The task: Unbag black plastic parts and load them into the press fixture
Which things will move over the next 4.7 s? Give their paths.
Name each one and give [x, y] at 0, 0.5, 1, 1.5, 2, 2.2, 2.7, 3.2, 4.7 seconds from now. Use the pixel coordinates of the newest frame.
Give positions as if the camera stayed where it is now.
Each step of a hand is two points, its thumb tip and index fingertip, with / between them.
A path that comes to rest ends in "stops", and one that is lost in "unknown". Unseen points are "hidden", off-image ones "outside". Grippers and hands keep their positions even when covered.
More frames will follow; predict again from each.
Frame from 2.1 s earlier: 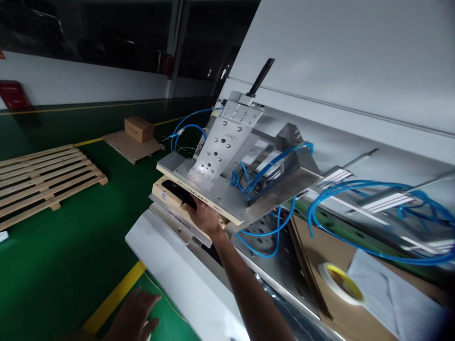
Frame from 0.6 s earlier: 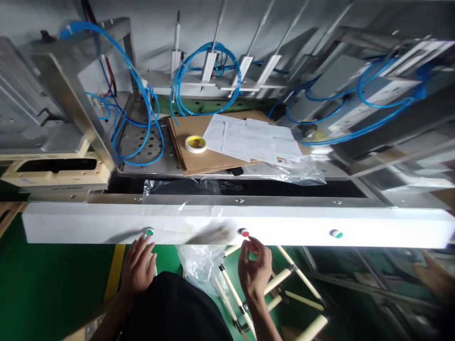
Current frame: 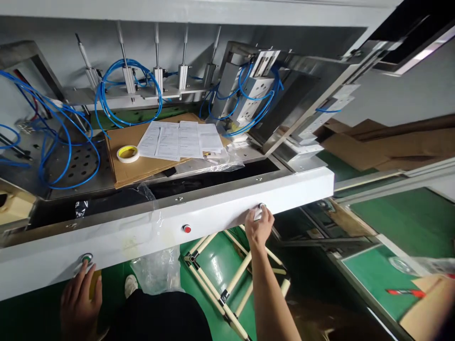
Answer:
left hand: [99, 279]/[95, 262] [100, 270]/[99, 259] [104, 221]/[100, 208] [106, 213]/[104, 205] [100, 202]/[99, 195] [91, 211]/[88, 199] [110, 231]/[100, 206] stops
right hand: [251, 210]/[262, 205] [250, 204]/[258, 197] [133, 210]/[132, 193] [145, 206]/[155, 183] [142, 233]/[145, 195] [142, 234]/[144, 195] [171, 216]/[173, 200] [161, 219]/[166, 217] [150, 222]/[154, 207]

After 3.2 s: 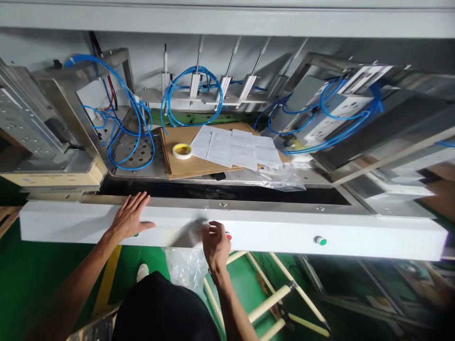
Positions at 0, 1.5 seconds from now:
right hand: [206, 224]/[208, 223] [194, 223]/[199, 210]

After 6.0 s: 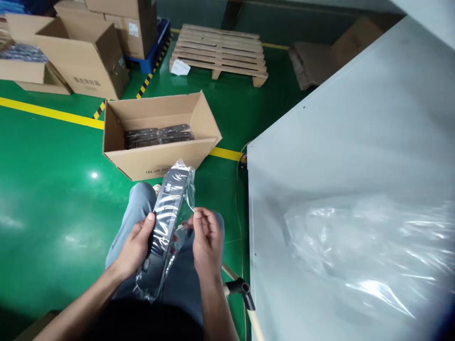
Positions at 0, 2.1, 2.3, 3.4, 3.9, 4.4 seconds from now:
long black plastic part: hidden [150, 205] [145, 205] [150, 218] [165, 226] [161, 226]
clear plastic bag: [168, 227] [156, 203] [151, 203] [158, 218] [170, 224] [169, 230]
right hand: [196, 209]/[192, 207] [167, 249]/[166, 234] [175, 246]/[172, 232] [182, 260]/[178, 256] [171, 249]/[164, 231] [184, 239]/[174, 231]

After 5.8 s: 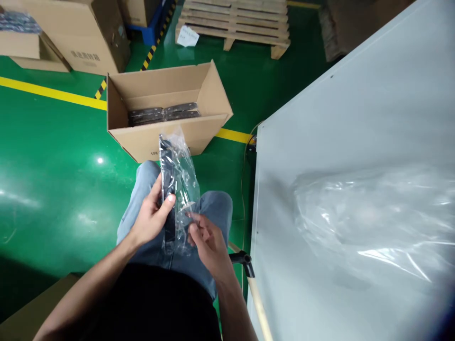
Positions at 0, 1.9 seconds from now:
long black plastic part: [168, 191] [201, 234]
clear plastic bag: [180, 193] [208, 242]
left hand: [174, 192]/[170, 171] [200, 222]/[209, 210]
right hand: [191, 222]/[184, 214] [239, 229]/[226, 213]

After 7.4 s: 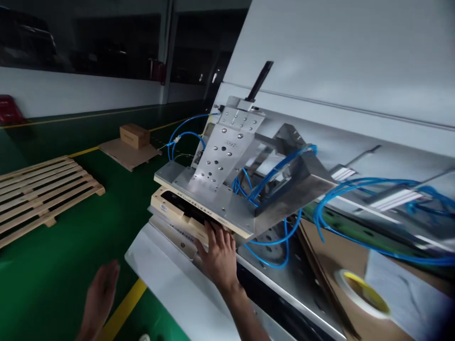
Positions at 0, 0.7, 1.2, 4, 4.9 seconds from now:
long black plastic part: [192, 210] [175, 211] [175, 211] hidden hidden
right hand: [197, 233]/[203, 220] [188, 294]/[198, 273] outside outside unknown

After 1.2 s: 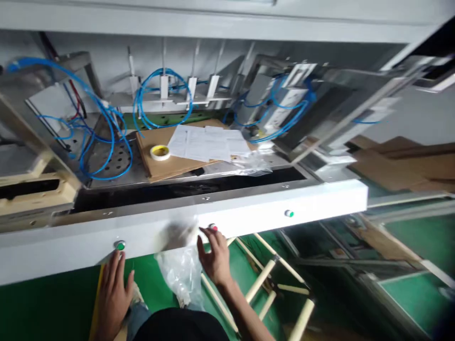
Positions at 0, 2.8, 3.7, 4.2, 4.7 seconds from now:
left hand: [129, 270]/[123, 254] outside outside outside outside
right hand: [201, 237]/[198, 228] outside outside outside outside

